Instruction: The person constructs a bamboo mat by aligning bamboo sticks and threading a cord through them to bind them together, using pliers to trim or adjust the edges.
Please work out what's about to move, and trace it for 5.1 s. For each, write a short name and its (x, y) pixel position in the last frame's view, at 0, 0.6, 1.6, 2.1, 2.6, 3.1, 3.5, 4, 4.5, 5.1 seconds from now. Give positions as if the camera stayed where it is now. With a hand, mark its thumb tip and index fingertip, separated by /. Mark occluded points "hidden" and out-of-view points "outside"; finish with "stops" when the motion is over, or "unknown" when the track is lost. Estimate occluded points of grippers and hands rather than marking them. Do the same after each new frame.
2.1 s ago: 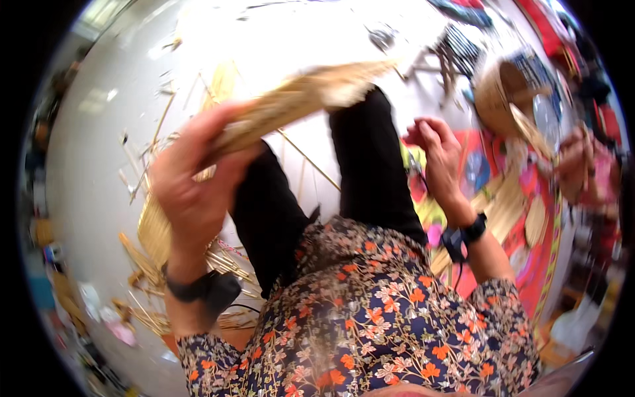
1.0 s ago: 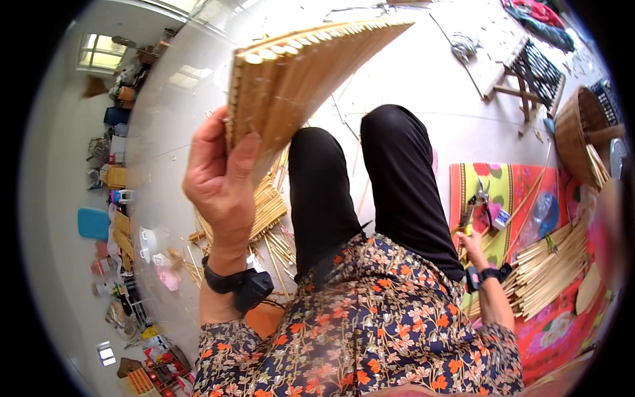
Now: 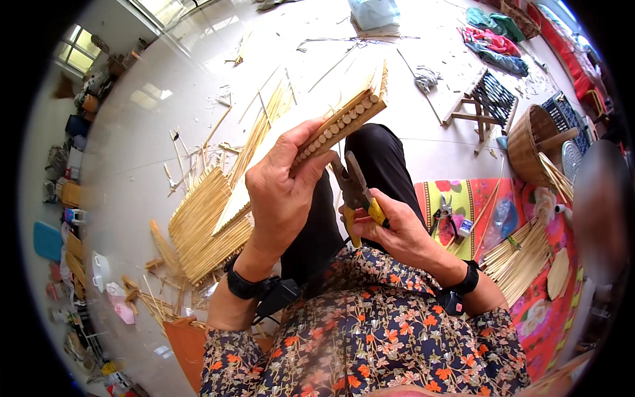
bamboo stick mat panel: (313, 139) (306, 133) (285, 132) (270, 99) (262, 108) (267, 147) (280, 148) (289, 151) (295, 151) (295, 149)
yellow-handled pliers: (357, 196) (353, 185) (331, 188) (322, 218) (437, 183) hidden hidden hidden hidden hidden
needle with white thread: (339, 151) (334, 144) (307, 137) (276, 154) (276, 154) hidden hidden hidden hidden (368, 210)
left hand: (331, 153)/(317, 121) (316, 150)/(306, 114) (296, 147)/(279, 117) (254, 122)/(240, 105) (238, 137)/(224, 117) (296, 192)/(283, 157) (319, 199)/(318, 167) (326, 207)/(331, 178) (329, 208)/(335, 179) (323, 199)/(333, 170)
right hand: (356, 224)/(353, 207) (347, 214)/(347, 191) (322, 210)/(326, 202) (328, 248)/(316, 222) (431, 178)/(426, 175) (419, 257)/(425, 254) (423, 184)/(415, 177) (355, 211)/(346, 197) (365, 221)/(357, 211) (376, 216)/(369, 215)

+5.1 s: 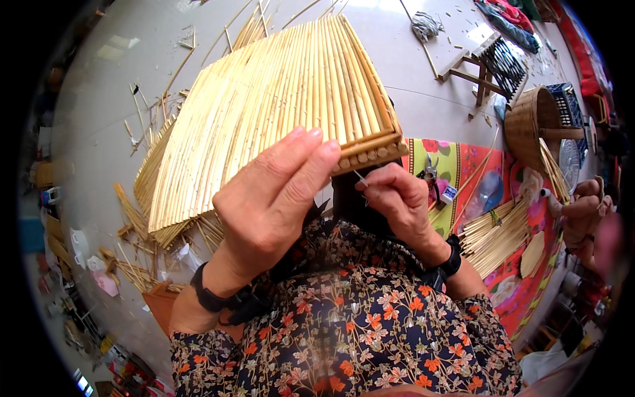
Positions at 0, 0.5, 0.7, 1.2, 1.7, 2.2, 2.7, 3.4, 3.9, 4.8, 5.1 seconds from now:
bamboo stick mat panel: (276, 109) (299, 108) (298, 108) (281, 112) (267, 114) (266, 119) (271, 120) (278, 121) (258, 54) (244, 49) (253, 54)
needle with white thread: (361, 180) (376, 156) (373, 193) (373, 193) (373, 193) (373, 193) (373, 193) (373, 193) (304, 109) (215, 100) (233, 107)
left hand: (310, 171)/(328, 142) (330, 145)/(362, 113) (329, 149)/(362, 118) (337, 167)/(344, 125) (292, 202)/(282, 166) (289, 195)/(294, 169) (296, 200)/(306, 188) (306, 186)/(312, 180) (211, 126)/(187, 94) (188, 133)/(167, 104) (206, 147)/(179, 116)
right hand: (370, 188)/(362, 187) (395, 141)/(389, 127) (390, 174)/(382, 163) (400, 180)/(408, 177) (388, 180)/(391, 177) (391, 180)/(393, 180) (393, 192)/(391, 190) (396, 191)/(395, 188) (327, 114)/(333, 118) (238, 97)/(232, 82) (270, 116)/(260, 99)

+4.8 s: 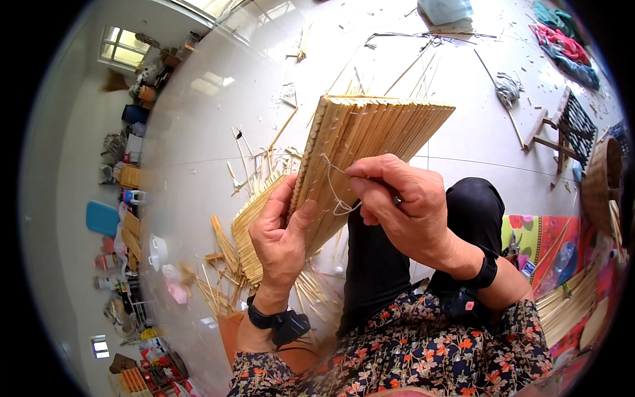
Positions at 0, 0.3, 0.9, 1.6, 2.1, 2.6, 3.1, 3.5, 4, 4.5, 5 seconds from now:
bamboo stick mat panel: (357, 144) (365, 151) (400, 206) (416, 220) (413, 218) (412, 224) (413, 222) (411, 223) (407, 222) (403, 220) (398, 221)
needle with white thread: (337, 184) (352, 192) (455, 273) (454, 299) (458, 296) (457, 295) (457, 294) (460, 294) hidden hidden hidden
left hand: (312, 203)/(294, 175) (327, 216)/(306, 187) (398, 262)/(411, 243) (412, 276)/(426, 264) (412, 277)/(426, 265) (412, 282)/(427, 271) (416, 286)/(430, 272) (417, 289)/(433, 273) (414, 283)/(431, 270) (423, 285)/(440, 269) (426, 282)/(443, 265)
right hand: (357, 187)/(354, 176) (379, 206)/(374, 194) (471, 263)/(460, 260) (474, 285)/(464, 280) (472, 280)/(462, 278) (474, 282)/(462, 284) (473, 281)/(460, 284) (469, 292)/(464, 282) (473, 278)/(465, 279) (477, 276)/(469, 275) (472, 258)/(469, 261)

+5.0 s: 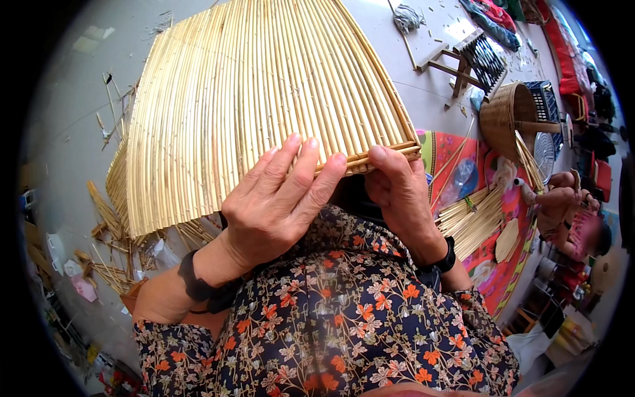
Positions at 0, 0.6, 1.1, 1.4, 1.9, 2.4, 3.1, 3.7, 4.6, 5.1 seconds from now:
bamboo stick mat panel: (266, 104) (263, 94) (247, 100) (242, 99) (238, 95) (233, 95) (241, 95) (242, 89) (227, 85) (227, 85)
needle with white thread: hidden hidden hidden hidden hidden (313, 128) (345, 69) (363, 71) (337, 105) (331, 104)
left hand: (315, 181)/(335, 155) (309, 160)/(334, 137) (303, 176)/(324, 154) (289, 181)/(306, 158) (285, 177)/(303, 156) (287, 175)/(305, 155) (290, 178)/(308, 158) (286, 187)/(305, 168) (331, 130)/(332, 118) (323, 130)/(325, 118)
right hand: (373, 144)/(368, 151) (407, 133)/(392, 131) (337, 163)/(351, 149) (315, 173)/(331, 150) (311, 173)/(324, 149) (309, 95)/(319, 113) outside/(343, 6) (389, 29)/(378, 40) (345, 88)/(332, 97) (340, 89)/(328, 94)

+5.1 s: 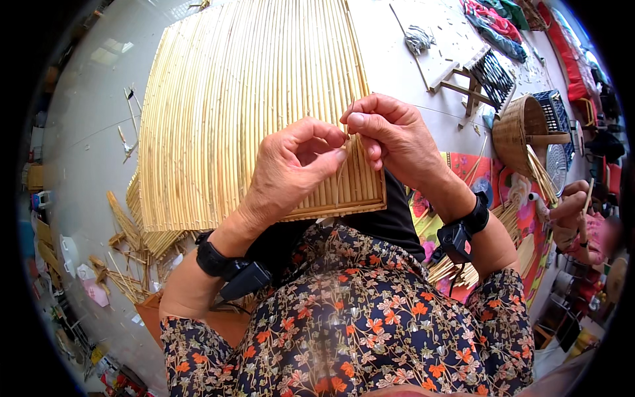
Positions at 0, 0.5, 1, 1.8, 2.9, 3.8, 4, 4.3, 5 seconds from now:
left hand: (341, 153)/(342, 142) (336, 148)/(342, 142) (328, 141)/(335, 137) (332, 142)/(337, 135) (331, 145)/(337, 138) (326, 142)/(332, 138) (328, 141)/(333, 133) (335, 142)/(340, 133) (338, 138)/(340, 132)
right hand: (355, 116)/(345, 120) (346, 123)/(338, 127) (351, 113)/(344, 117) (346, 122)/(340, 125) (341, 125)/(336, 129) (352, 111)/(346, 115) (353, 112)/(346, 115) (354, 112)/(346, 115) (358, 109)/(350, 112)

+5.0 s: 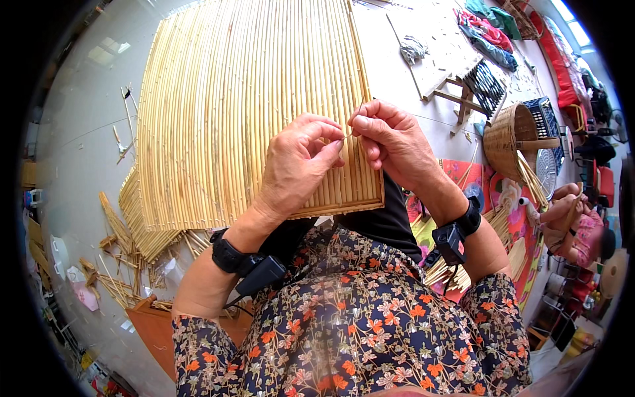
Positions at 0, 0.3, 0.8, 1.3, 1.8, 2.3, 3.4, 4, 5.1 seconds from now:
needle with white thread: (349, 131) (349, 131) (342, 132) (327, 119) (325, 122) (330, 121) (298, 130) (291, 89) (287, 108)
left hand: (340, 143)/(342, 138) (336, 143)/(341, 141) (328, 136)/(333, 135) (314, 123)/(321, 122) (317, 119)/(322, 119) (319, 115)/(326, 122) (270, 117)/(282, 114) (286, 114)/(300, 106) (276, 113)/(287, 110)

